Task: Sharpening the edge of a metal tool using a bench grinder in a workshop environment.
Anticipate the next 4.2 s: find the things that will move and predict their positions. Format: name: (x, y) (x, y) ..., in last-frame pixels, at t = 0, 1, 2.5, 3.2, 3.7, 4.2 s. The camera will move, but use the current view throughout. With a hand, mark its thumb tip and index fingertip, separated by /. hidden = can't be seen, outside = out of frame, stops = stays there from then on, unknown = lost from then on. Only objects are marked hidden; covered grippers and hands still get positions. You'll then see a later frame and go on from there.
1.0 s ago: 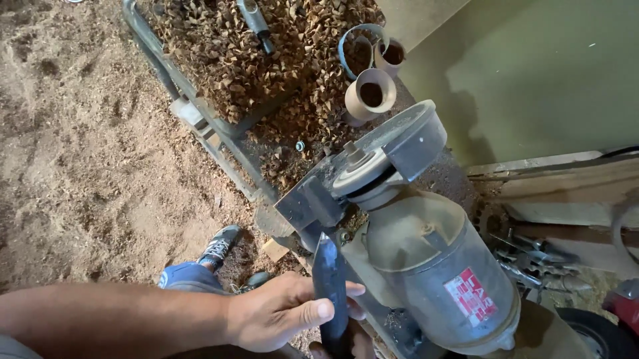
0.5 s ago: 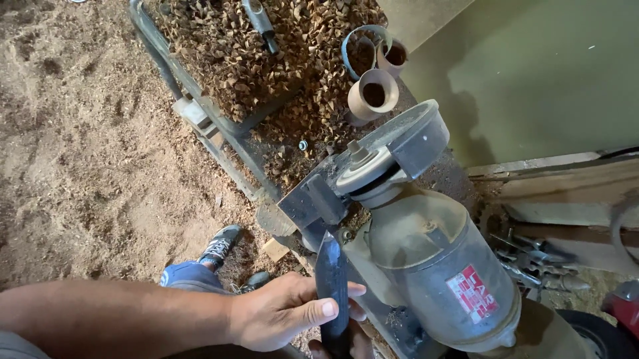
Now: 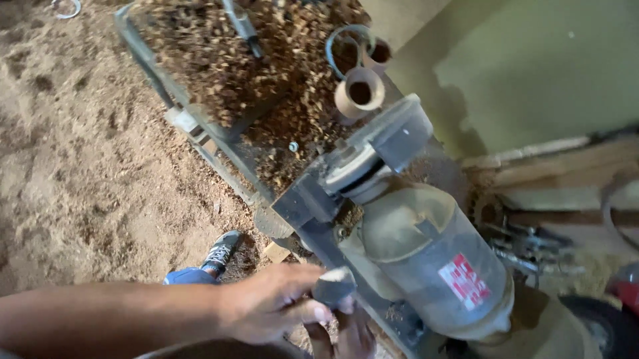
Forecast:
dark pointed metal tool: (334, 294) (298, 305) (255, 179) (264, 175) stops
left hand: (323, 314)/(350, 300) (252, 320)/(244, 303) (205, 174)/(193, 162) (216, 171)/(203, 163) (221, 168)/(203, 160) (219, 166)/(206, 158)
right hand: (307, 315)/(326, 289) (323, 324)/(300, 314) (277, 196)/(252, 189) (288, 192)/(262, 186) (293, 189)/(263, 185) (290, 187)/(264, 187)

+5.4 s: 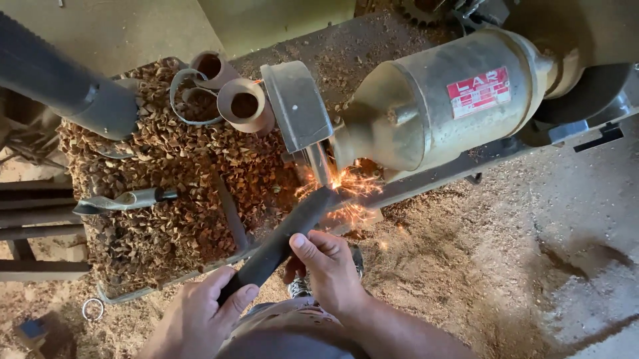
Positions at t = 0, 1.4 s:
dark pointed metal tool: (274, 248) (270, 278)
left hand: (256, 286)/(237, 303) (312, 283)/(320, 267)
right hand: (293, 235)/(287, 263) (328, 307)/(316, 248)

